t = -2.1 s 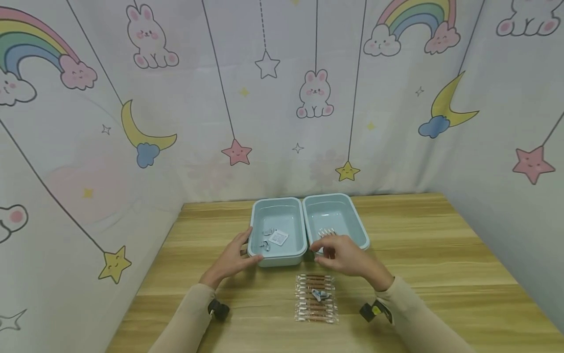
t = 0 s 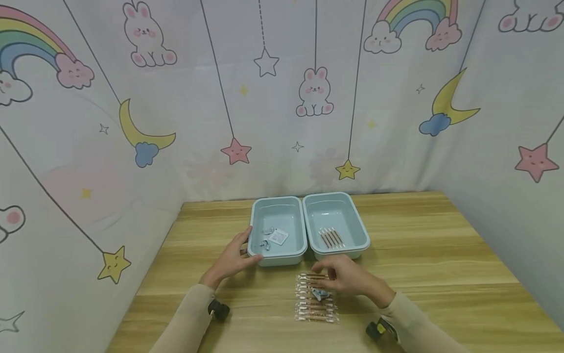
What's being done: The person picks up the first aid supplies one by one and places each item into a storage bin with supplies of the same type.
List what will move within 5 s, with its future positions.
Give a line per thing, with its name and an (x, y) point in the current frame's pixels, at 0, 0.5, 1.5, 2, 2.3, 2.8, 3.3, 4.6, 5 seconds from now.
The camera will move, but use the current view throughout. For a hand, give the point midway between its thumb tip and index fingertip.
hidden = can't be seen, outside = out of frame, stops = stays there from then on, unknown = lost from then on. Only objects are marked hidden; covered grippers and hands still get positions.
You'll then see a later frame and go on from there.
right hand: (310, 276) (310, 279) (311, 284) (313, 286) (313, 287) (312, 291) (314, 293) (312, 287) (310, 284)

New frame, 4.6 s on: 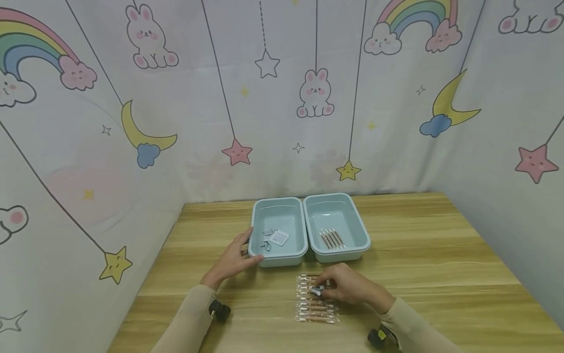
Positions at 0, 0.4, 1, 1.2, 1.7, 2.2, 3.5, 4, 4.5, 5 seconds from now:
small white and blue wipe packet: (317, 291) (315, 288) (314, 282) (314, 279) (312, 270) (309, 258) (303, 242) (301, 236) (298, 231) (272, 244)
right hand: (313, 288) (311, 285) (310, 280) (310, 278) (307, 270) (304, 259) (300, 243) (298, 237) (294, 232) (289, 234)

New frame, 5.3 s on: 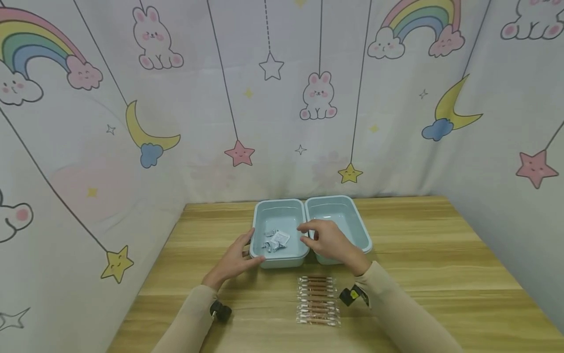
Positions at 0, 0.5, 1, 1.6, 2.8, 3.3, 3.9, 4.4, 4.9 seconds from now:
right hand: (293, 234) (296, 230) (304, 222) (317, 217) (344, 213) (348, 217) (354, 220) stops

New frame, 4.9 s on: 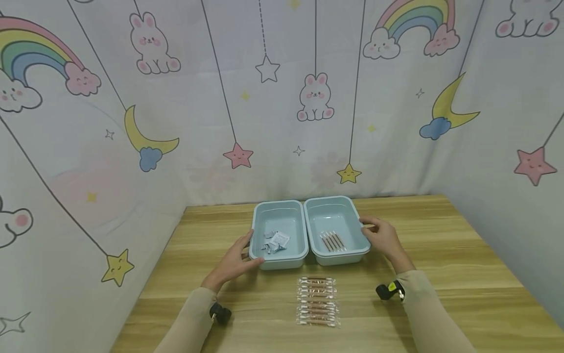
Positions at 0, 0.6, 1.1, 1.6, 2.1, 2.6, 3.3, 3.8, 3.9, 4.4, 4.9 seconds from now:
left hand: (254, 242) (257, 234) (279, 252) (290, 265) (297, 274) (304, 285) (305, 303) (305, 310) (303, 312) (303, 316) (299, 313)

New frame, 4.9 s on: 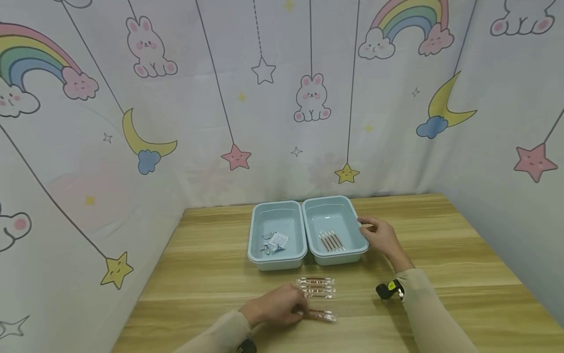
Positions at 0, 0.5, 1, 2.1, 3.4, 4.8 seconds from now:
strip of wrapped brown iodine swabs: (316, 315) (316, 310) (312, 291) (308, 266) (303, 243) (316, 223)
left hand: (299, 313) (299, 307) (297, 291) (293, 271) (292, 248) (304, 230)

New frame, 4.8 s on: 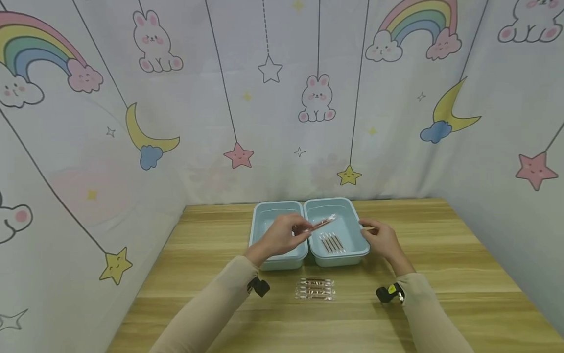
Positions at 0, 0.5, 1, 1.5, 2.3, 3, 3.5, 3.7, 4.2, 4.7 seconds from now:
strip of wrapped brown iodine swabs: (319, 225) (324, 223) (331, 222) (336, 246) stops
left hand: (307, 231) (311, 229) (318, 228) (325, 233) (323, 236) (321, 239) (321, 243) (320, 246) (319, 252) (317, 257)

